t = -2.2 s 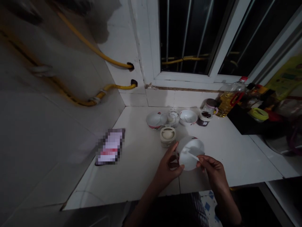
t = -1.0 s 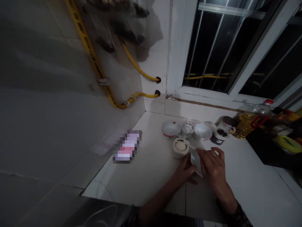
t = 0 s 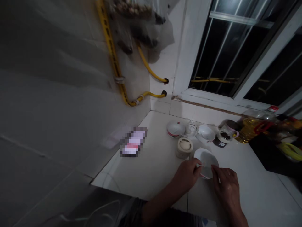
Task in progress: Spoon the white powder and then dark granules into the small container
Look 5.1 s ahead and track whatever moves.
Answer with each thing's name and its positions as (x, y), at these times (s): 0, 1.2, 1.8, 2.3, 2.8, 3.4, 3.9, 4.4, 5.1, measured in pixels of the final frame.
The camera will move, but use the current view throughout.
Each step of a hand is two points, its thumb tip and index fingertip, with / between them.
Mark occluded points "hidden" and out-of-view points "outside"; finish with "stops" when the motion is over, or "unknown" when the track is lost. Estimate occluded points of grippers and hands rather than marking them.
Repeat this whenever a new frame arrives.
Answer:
left hand: (200, 168)/(203, 166) (223, 183)/(226, 164) (178, 154)/(175, 134) (188, 140)/(180, 121) (197, 150)/(189, 128) (191, 137)/(189, 127) (189, 143)/(189, 135) (193, 151)/(197, 142) (187, 140)/(191, 133)

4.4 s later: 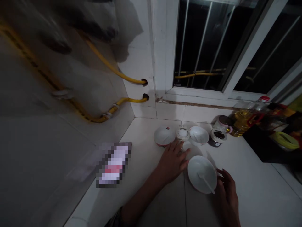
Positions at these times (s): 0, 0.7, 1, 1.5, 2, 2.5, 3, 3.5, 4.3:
flip-lid glass jar for dark granules: (217, 137) (217, 137) (217, 137) (217, 137) (217, 138) (230, 167) (232, 179) (239, 189) (239, 189)
white bowl with red pattern and dark specks: (199, 135) (199, 135) (199, 135) (199, 135) (199, 135) (199, 135) (199, 135) (199, 135) (228, 148)
small white plastic spoon: (195, 137) (195, 137) (195, 137) (195, 137) (195, 137) hidden hidden hidden (224, 150)
left hand: (188, 162)/(190, 150) (178, 151)/(183, 141) (182, 171)/(182, 147) (175, 167)/(179, 144) (175, 166)/(179, 142) (177, 167)/(177, 142) (179, 166)/(176, 141) stops
right hand: (220, 179)/(221, 170) (223, 179)/(224, 170) (222, 179)/(223, 170) (232, 163)/(235, 154) (211, 135)/(219, 125) (228, 165)/(233, 148) (228, 179)/(233, 157) (225, 150)/(224, 141) (235, 149)/(229, 145)

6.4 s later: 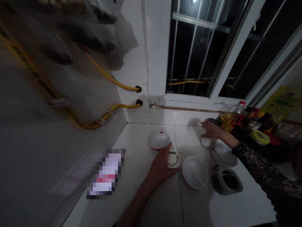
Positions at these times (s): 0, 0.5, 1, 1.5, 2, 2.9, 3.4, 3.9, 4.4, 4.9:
white bowl with red pattern: (195, 173) (195, 173) (195, 173) (195, 173) (195, 173) (195, 173) (183, 166) (160, 144) stops
white plastic spoon: (199, 180) (199, 180) (199, 180) (199, 180) (199, 180) (199, 180) (187, 173) hidden hidden hidden
cream seasoning jar with pale powder: (173, 160) (172, 159) (173, 159) (171, 155) (174, 137) (178, 140) stops
white bowl with red pattern: (159, 140) (159, 140) (176, 139) (192, 138) stops
left hand: (174, 167)/(171, 143) (174, 167)/(172, 142) (174, 168)/(171, 142) (173, 164)/(170, 139) (177, 144)/(172, 125) (179, 151)/(174, 138) (173, 162)/(176, 154) (153, 142)/(154, 137) (151, 138)/(149, 136) (171, 158)/(173, 142)
right hand: (201, 136)/(199, 125) (168, 140)/(167, 142) unknown

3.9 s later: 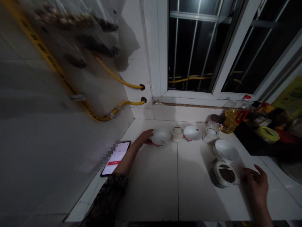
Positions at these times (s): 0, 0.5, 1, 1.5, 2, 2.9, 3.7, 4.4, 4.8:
flip-lid glass jar for dark granules: (225, 175) (225, 175) (225, 175) (225, 175) (225, 175) (225, 175) (228, 166) (169, 174) (172, 170)
white bowl with red pattern and dark specks: (226, 151) (226, 151) (226, 151) (231, 146) (197, 164) (188, 175) stops
small white plastic spoon: hidden hidden hidden hidden (197, 170) (185, 179) (185, 179) hidden hidden
left hand: (154, 135)/(156, 131) (153, 132)/(152, 130) (170, 150)/(173, 136) (180, 155)/(182, 146) (191, 161)/(188, 146) (182, 166)/(184, 158) (213, 146)/(216, 143) (161, 159)/(169, 156) (161, 156)/(169, 150)
right hand: (244, 168)/(252, 165) (247, 168)/(253, 165) (236, 157)/(238, 155) (238, 151)/(236, 146) (208, 167)/(204, 156) (225, 187)/(248, 181) (217, 172)/(240, 157) (166, 189)/(179, 152) (168, 184)/(182, 150)

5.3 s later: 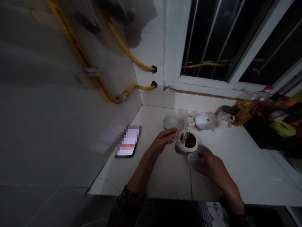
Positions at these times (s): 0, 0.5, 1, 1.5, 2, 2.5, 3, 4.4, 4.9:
flip-lid glass jar for dark granules: (187, 143) (185, 143) (193, 144) (197, 146) (200, 151) (203, 157) (205, 162) hidden (210, 160)
small white plastic spoon: hidden (198, 150) (221, 159) (222, 159) (226, 162) (227, 164) hidden (231, 166) (233, 166)
left hand: (176, 135)/(180, 130) (174, 137)/(178, 132) (182, 135)/(188, 130) (194, 137)/(200, 135) (209, 146)/(211, 145) (221, 157)/(220, 150) (225, 165)/(226, 160) unknown
right hand: (200, 161)/(197, 158) (198, 153)/(194, 153) (215, 158)/(217, 163) (214, 156)/(215, 159) (219, 158)/(218, 162) (221, 162)/(222, 160) (221, 163)/(224, 162) (224, 161)/(225, 161) (229, 161)/(226, 158)

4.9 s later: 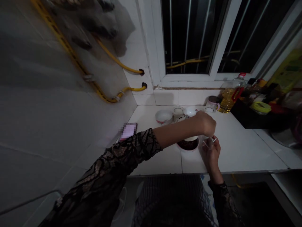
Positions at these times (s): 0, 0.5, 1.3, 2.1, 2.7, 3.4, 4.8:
flip-lid glass jar for dark granules: (191, 138) (187, 132) (162, 128) (165, 136) stops
small white plastic spoon: (211, 141) (212, 142) (209, 143) (206, 143) (207, 142) (204, 141) (204, 142)
left hand: (208, 137)/(208, 132) (198, 126)/(201, 126) (155, 122)/(160, 119) (164, 126)/(165, 127) (156, 130)/(159, 128) (167, 124)/(170, 121) (162, 118)/(157, 114)
right hand: (208, 137)/(209, 137) (206, 139)/(208, 137) (202, 140)/(205, 139) (200, 140)/(202, 140) (200, 140)/(201, 140) (197, 136)/(198, 139) (196, 138)/(195, 139)

